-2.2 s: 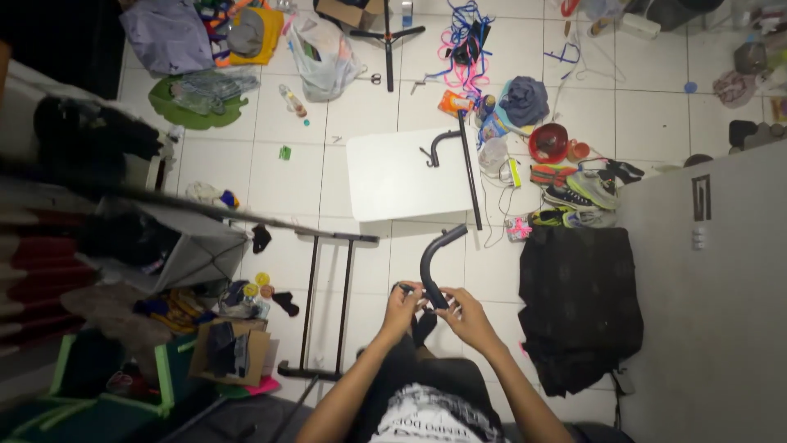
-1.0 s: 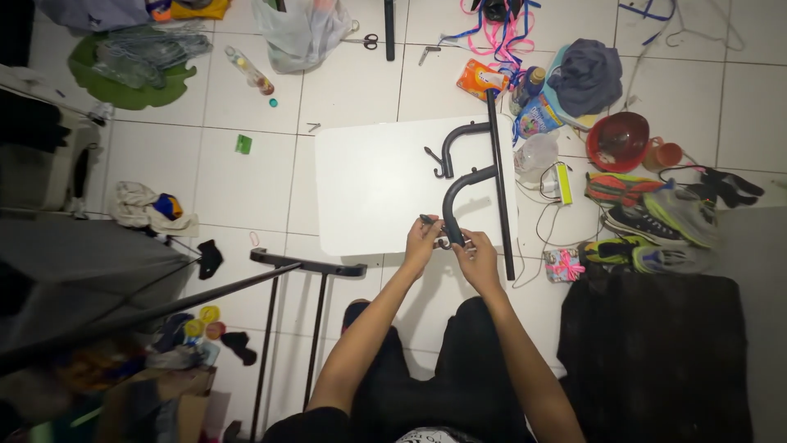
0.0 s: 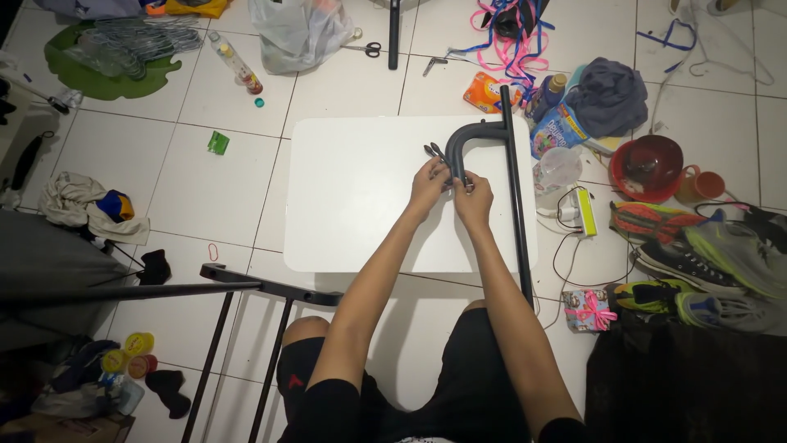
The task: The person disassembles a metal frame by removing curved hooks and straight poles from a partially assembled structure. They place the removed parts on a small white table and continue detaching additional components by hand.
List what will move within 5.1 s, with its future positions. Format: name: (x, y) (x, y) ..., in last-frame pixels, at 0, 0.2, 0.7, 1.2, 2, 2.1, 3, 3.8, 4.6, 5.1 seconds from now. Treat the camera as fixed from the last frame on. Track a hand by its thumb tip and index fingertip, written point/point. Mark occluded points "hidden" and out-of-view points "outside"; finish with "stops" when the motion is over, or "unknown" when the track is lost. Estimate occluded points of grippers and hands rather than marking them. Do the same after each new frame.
curved black tube with hook: (457, 141) (457, 147) (459, 153) (470, 148) (468, 183) stops
straight black pole: (86, 295) (86, 295) (86, 295) (86, 295) (86, 295) (86, 295) (86, 295) (44, 375) (42, 338) (55, 334)
left hand: (446, 172)/(439, 158) (442, 175)/(436, 161) (442, 185)/(440, 171) (439, 184)/(434, 168) (390, 269)/(382, 248) (372, 296)/(363, 275) outside outside (172, 368)/(169, 366) (173, 344)/(185, 350)
right hand: (456, 181)/(464, 174) (453, 183)/(463, 175) (453, 193)/(459, 183) (451, 197)/(457, 185) (449, 302)/(446, 285) (434, 331)/(429, 313) outside outside outside outside

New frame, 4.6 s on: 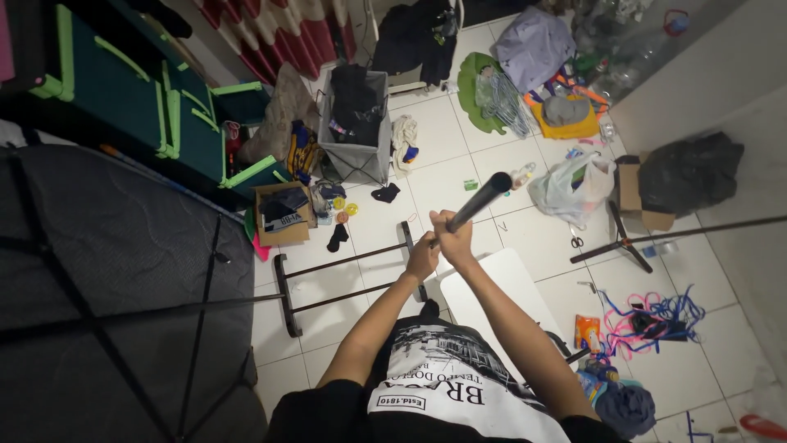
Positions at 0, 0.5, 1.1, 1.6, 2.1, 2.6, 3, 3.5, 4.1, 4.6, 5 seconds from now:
straight black pole: (473, 206) (466, 207) (485, 214) (487, 205) (469, 200) (490, 170) (490, 153) (497, 157) (514, 158) (497, 185) (498, 173)
left hand: (438, 243)/(437, 241) (446, 236)/(442, 242) (444, 233)/(447, 234) (450, 241)/(445, 241) (441, 239)/(439, 207) (490, 230)/(487, 230) (489, 205)/(479, 219) (490, 229)/(479, 239) (498, 218)/(476, 229) (454, 245)/(454, 205) (459, 227)/(453, 218)
right hand: (434, 212)/(443, 235) (425, 223)/(439, 236) (439, 202)/(437, 224) (429, 224)/(438, 230) (442, 237)/(465, 210) (435, 240)/(440, 214) (437, 225)/(449, 209) (432, 238)/(436, 227) (432, 227)/(441, 224) (444, 263)/(464, 223) (444, 194)/(442, 219)

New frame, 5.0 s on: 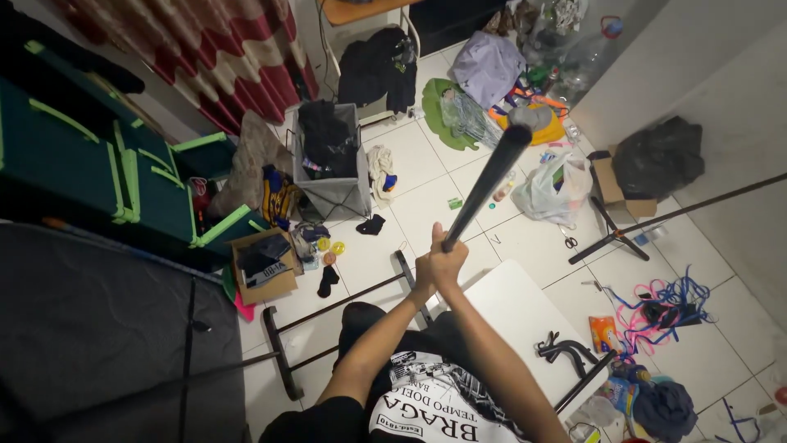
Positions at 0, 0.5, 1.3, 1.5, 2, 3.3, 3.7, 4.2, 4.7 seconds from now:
straight black pole: (480, 194) (486, 198) (494, 191) (496, 198) (492, 211) (492, 198) (484, 217) (486, 208) (484, 208)
left hand: (452, 256)/(445, 247) (441, 275)/(434, 241) (448, 255)/(443, 257) (445, 254)/(446, 253) (448, 263)/(438, 246) (454, 263)/(448, 258) (450, 259)/(452, 260) (450, 253)/(452, 251) (447, 249)/(449, 246)
right hand: (435, 227)/(436, 253) (425, 252)/(447, 228) (439, 225)/(450, 226) (442, 221)/(439, 243) (443, 240)/(452, 237) (440, 241)/(448, 240) (430, 248)/(443, 262) (447, 228)/(444, 244) (445, 241)/(451, 242)

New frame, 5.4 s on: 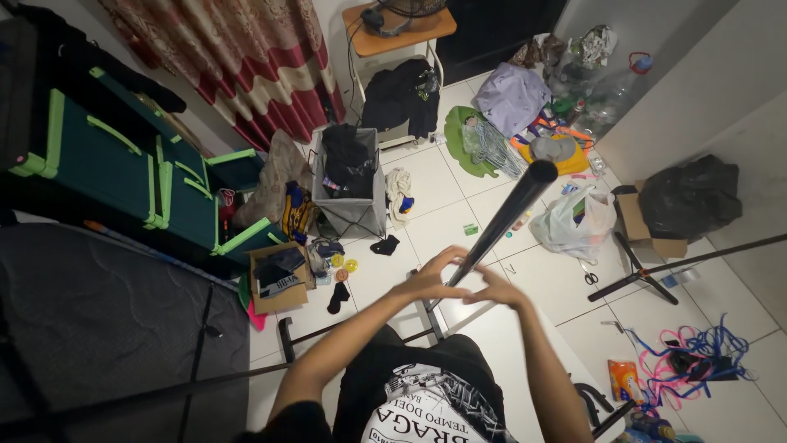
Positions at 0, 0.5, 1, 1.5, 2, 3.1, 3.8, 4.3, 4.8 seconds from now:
straight black pole: (494, 230) (490, 211) (487, 225) (487, 142) (493, 189) (471, 284) (471, 323) (496, 387) (493, 408)
left hand: (467, 295)/(472, 262) (481, 254)/(472, 272) (491, 263)/(489, 262) (490, 224)/(481, 237) (468, 253)/(483, 274) (426, 319)/(437, 338) (430, 360)/(434, 371) (455, 428)/(461, 427) outside/(466, 440)
right hand: (464, 303)/(459, 262) (447, 261)/(441, 257) (442, 270)/(456, 248) (458, 291)/(461, 263) (506, 244)/(497, 235) (446, 373)/(450, 359) (400, 412)/(423, 394) outside outside

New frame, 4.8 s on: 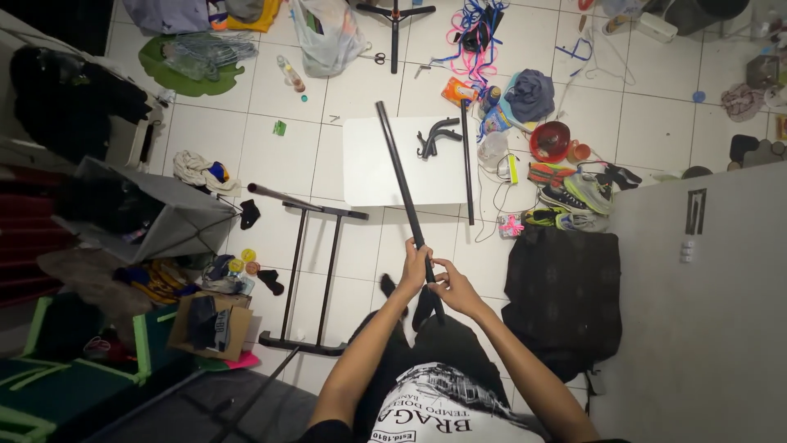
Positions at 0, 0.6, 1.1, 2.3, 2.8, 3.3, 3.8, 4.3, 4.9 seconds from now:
curved black tube with hook: (439, 133) (439, 133) (453, 110) (477, 115) (461, 119) (458, 119) (494, 124) (483, 132) (482, 132)
curved black tube with hook: (435, 127) (435, 127) (448, 102) (463, 119) (446, 125) (434, 131) (434, 141) stops
straight black pole: (408, 207) (408, 173) (414, 148) stops
left hand: (426, 247)/(423, 241) (422, 185)/(411, 179) (428, 158)/(416, 154) (434, 157)/(418, 140) (436, 154)/(421, 136) (434, 156)/(428, 139) (440, 153)/(430, 141) (441, 149)/(435, 139) (434, 151)/(422, 135)
right hand: (432, 288)/(434, 262) (420, 210)/(422, 195) (424, 126)/(443, 106) (469, 139)/(473, 124) (459, 144)/(461, 128) (453, 143)/(460, 124) (496, 136)/(495, 136) (483, 144)/(494, 146) (484, 146)/(495, 141)

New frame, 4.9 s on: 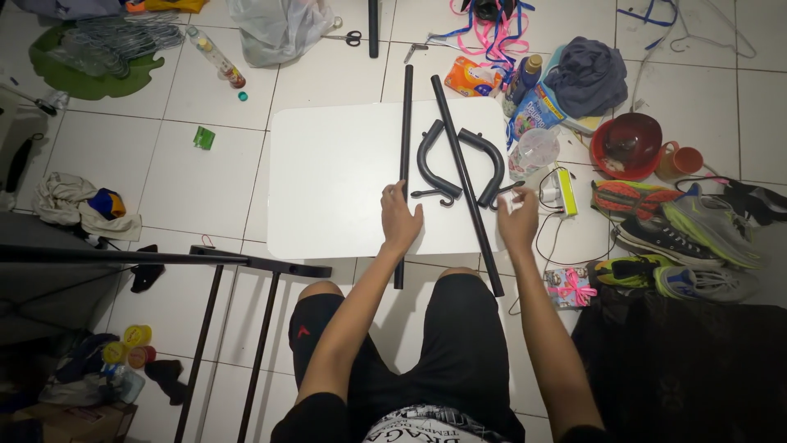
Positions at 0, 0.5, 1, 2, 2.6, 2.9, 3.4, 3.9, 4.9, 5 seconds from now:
straight black pole: (466, 185) (464, 180) (469, 187) (451, 199) stops
straight black pole: (403, 177) (407, 178) (409, 180) (413, 192) stops
left hand: (418, 208)/(401, 183) (413, 210)/(400, 186) (416, 206)/(400, 184) (395, 306)/(374, 283) outside outside outside outside outside outside
right hand: (497, 200)/(514, 193) (472, 224)/(482, 217) (470, 229)/(483, 220) (455, 315)/(464, 290) outside/(390, 434) outside outside outside outside outside

